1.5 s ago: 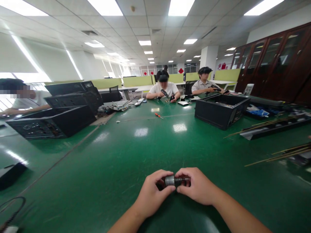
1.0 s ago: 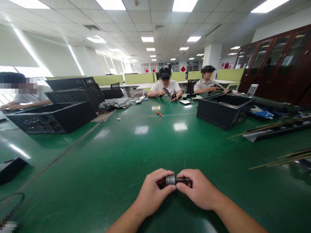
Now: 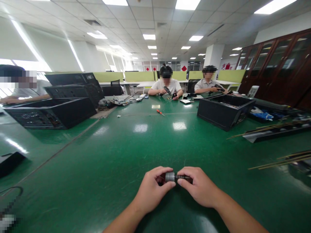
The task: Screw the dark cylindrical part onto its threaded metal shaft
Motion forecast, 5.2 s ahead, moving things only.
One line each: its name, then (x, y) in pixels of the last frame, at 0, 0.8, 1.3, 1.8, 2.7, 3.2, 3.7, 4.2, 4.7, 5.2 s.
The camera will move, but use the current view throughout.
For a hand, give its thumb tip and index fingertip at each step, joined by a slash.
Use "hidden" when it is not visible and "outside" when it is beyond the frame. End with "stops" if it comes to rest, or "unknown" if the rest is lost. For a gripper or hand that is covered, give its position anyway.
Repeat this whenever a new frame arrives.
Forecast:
right hand: (179, 180)/(177, 183) (179, 180)/(177, 182) (178, 179)/(177, 181) (178, 179)/(177, 180) (180, 178)/(179, 179) stops

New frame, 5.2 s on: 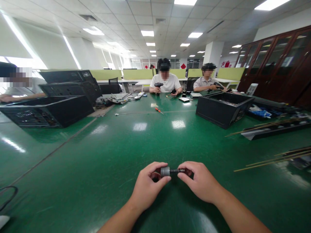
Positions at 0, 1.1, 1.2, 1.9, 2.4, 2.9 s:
dark ribbed cylindrical part: (184, 171) (186, 170) (186, 170) (189, 170) (189, 169) (193, 166)
right hand: (180, 175)/(178, 175) (182, 174)/(180, 175) (182, 174)/(180, 175) (183, 173)/(182, 174) (184, 172)/(183, 174) (186, 169)/(186, 170)

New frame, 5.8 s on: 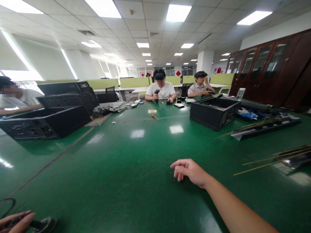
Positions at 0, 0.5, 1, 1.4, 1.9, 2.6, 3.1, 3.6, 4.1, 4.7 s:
silver cylindrical housing with threaded shaft: hidden hidden (109, 173) (163, 185) stops
dark ribbed cylindrical part: hidden hidden hidden (172, 178) (174, 184) (174, 181) stops
right hand: (174, 168)/(170, 169) (174, 169)/(170, 169) (172, 176)/(169, 169) (178, 191)/(166, 176) (173, 195)/(168, 184) (170, 189)/(168, 186) (170, 187)/(168, 186) stops

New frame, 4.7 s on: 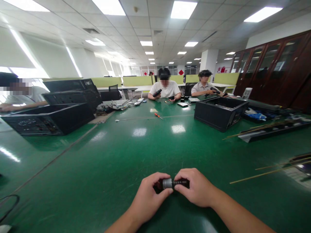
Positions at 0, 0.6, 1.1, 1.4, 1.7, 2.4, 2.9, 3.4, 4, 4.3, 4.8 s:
dark ribbed cylindrical part: (181, 183) (181, 181) (181, 181) (181, 181) (182, 181) (182, 179) (182, 179) (183, 179) (183, 177) stops
left hand: (170, 190)/(171, 180) (170, 189)/(170, 179) (170, 189)/(170, 179) (170, 189)/(170, 179) (170, 188)/(170, 178) (169, 187)/(170, 177) (169, 187)/(169, 176) (168, 186)/(169, 176) (168, 185)/(169, 175) stops
right hand: (177, 188)/(175, 186) (177, 187)/(175, 185) (178, 187)/(176, 185) (178, 187)/(176, 184) (179, 187)/(177, 184) (179, 185)/(178, 183) (180, 184)/(178, 182) (179, 184)/(179, 182) (180, 183)/(179, 182) stops

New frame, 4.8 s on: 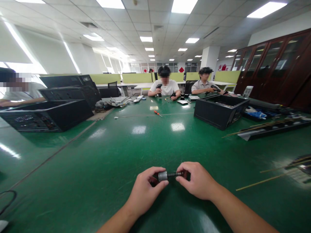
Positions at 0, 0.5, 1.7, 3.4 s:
silver cylindrical housing with threaded shaft: (163, 176) (163, 176) (162, 175) (34, 231)
left hand: (166, 181)/(167, 172) (166, 181)/(167, 172) (165, 180)/(166, 171) (114, 198)/(114, 179)
right hand: (179, 179)/(178, 178) (180, 179)/(178, 177) (181, 177)/(181, 176) (172, 185)/(170, 188)

